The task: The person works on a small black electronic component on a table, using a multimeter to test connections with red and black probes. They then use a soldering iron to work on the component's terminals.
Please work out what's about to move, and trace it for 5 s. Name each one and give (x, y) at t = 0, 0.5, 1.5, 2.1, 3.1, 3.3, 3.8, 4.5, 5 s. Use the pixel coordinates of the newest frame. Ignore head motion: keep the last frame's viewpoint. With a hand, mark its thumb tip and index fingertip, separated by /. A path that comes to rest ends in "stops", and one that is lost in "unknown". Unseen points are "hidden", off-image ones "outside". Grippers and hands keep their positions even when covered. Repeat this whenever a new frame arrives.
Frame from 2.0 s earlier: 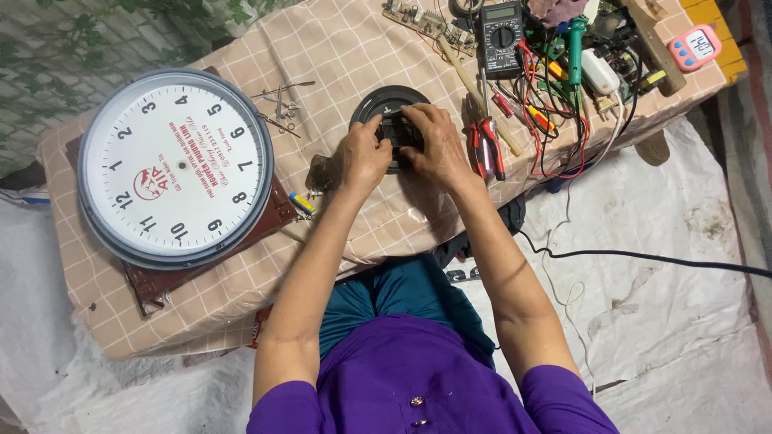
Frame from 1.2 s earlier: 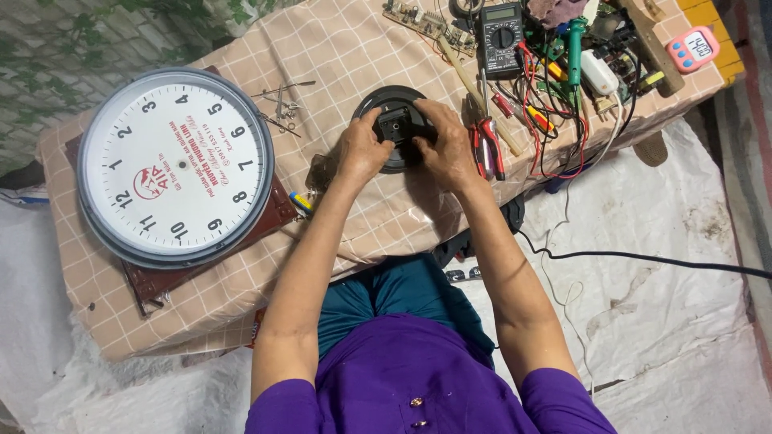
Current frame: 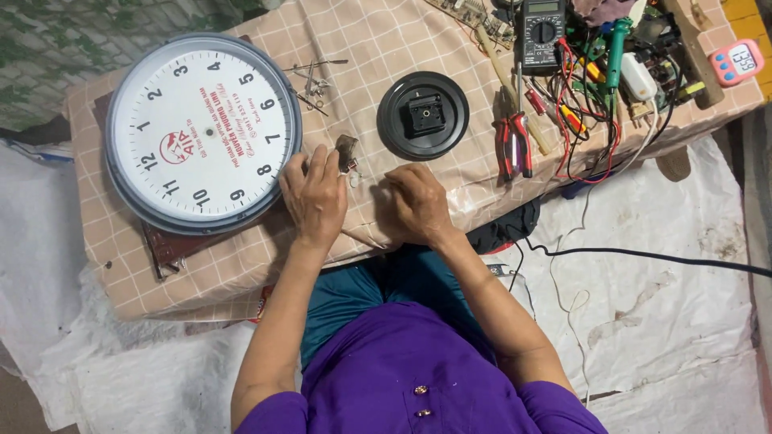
small copper coil component: hidden hidden (372, 167) (441, 125) (431, 118) (434, 119) (438, 115) stops
left hand: (342, 175)/(338, 152) (350, 167)/(342, 151) (351, 165)/(353, 145) (404, 139)/(405, 113) (427, 131)/(422, 98) (426, 131)/(428, 87) (426, 128)/(428, 104) (431, 124)/(431, 108) (431, 124)/(425, 112)
right hand: (392, 188)/(386, 176) (376, 166)/(368, 152) (380, 168)/(376, 163) (450, 129)/(449, 117) (439, 122)/(439, 113) (442, 119)/(441, 111) (446, 111)/(445, 99) (445, 125)/(446, 108) (450, 124)/(452, 104)

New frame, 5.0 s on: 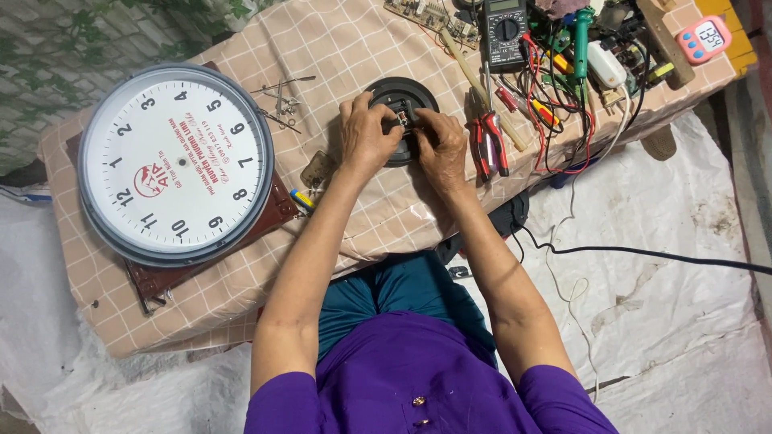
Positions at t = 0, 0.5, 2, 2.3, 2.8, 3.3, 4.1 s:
left hand: (399, 131)/(393, 119) (398, 126)/(393, 119) (400, 119)/(392, 121) (390, 119)/(389, 115) (391, 126)/(384, 116) (389, 115)/(391, 107) (372, 116)/(373, 99)
right hand: (416, 129)/(414, 110) (415, 129)/(414, 112) (407, 132)/(407, 118) (406, 133)/(407, 116) (407, 132)/(408, 112) (405, 130)/(405, 116) (393, 137)/(408, 115)

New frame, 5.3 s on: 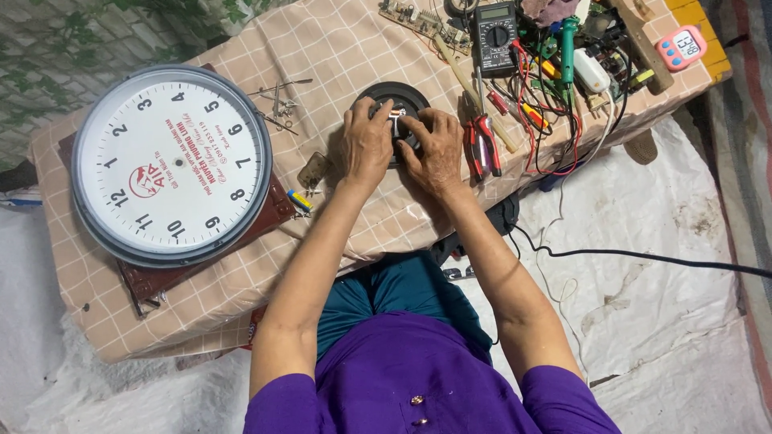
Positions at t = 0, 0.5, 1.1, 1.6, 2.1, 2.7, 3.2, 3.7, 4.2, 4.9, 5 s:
left hand: (388, 122)/(391, 101) (396, 120)/(391, 110) (393, 116)/(389, 111) (397, 113)/(387, 112) (395, 110)/(386, 107) (397, 118)/(394, 108) (393, 139)/(379, 102) stops
right hand: (398, 143)/(401, 118) (402, 141)/(405, 120) (407, 138)/(408, 123) (405, 138)/(404, 120) (405, 135)/(407, 118) (407, 136)/(407, 120) (396, 128)/(403, 110) stops

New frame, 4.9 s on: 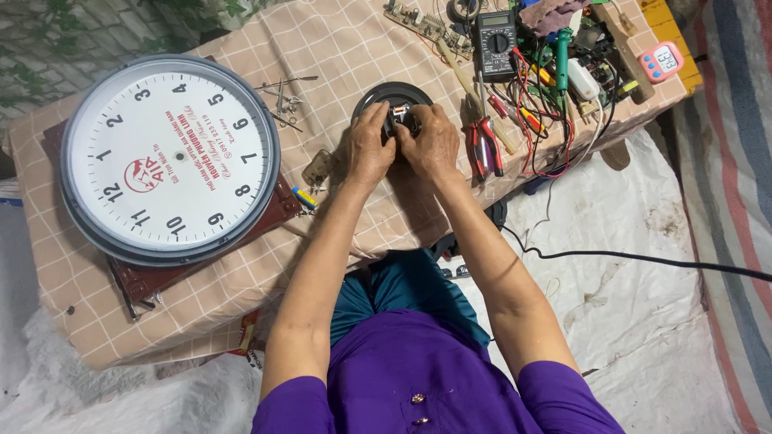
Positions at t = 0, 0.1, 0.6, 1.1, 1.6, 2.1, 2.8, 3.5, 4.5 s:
right hand: (400, 129)/(412, 115) (402, 126)/(412, 115) (402, 122)/(409, 116) (402, 124)/(408, 116) (405, 121)/(410, 115) (404, 119)/(408, 116) (417, 129)/(419, 121) (411, 130)/(415, 117) (414, 120)/(417, 122)

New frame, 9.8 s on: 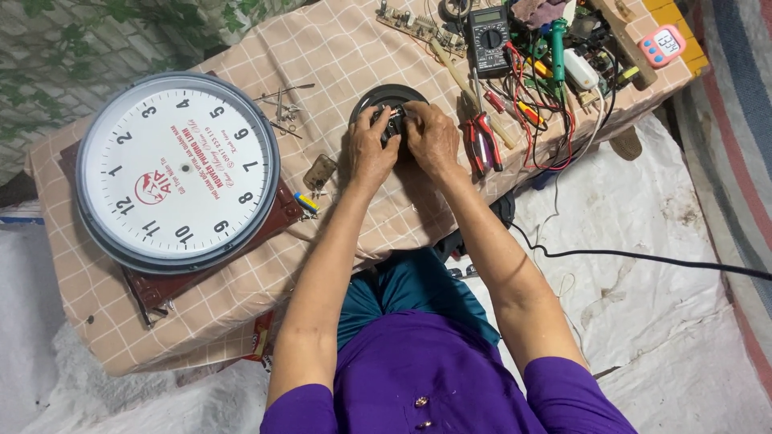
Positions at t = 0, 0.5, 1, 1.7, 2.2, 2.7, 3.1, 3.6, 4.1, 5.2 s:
left hand: (400, 140)/(391, 109) (397, 138)/(388, 103) (391, 144)/(389, 105) (392, 143)/(386, 102) (395, 144)/(393, 108) (398, 142)/(388, 103) (399, 141)/(390, 104) (413, 134)/(403, 102) (408, 125)/(393, 103) (413, 138)/(382, 103)
right hand: (410, 120)/(406, 107) (405, 121)/(400, 108) (398, 126)/(402, 106) (401, 122)/(405, 109) (405, 126)/(409, 103) (407, 128)/(405, 110) (459, 141)/(462, 127) (446, 165)/(448, 150) (418, 142)/(416, 116) (449, 130)/(450, 111)

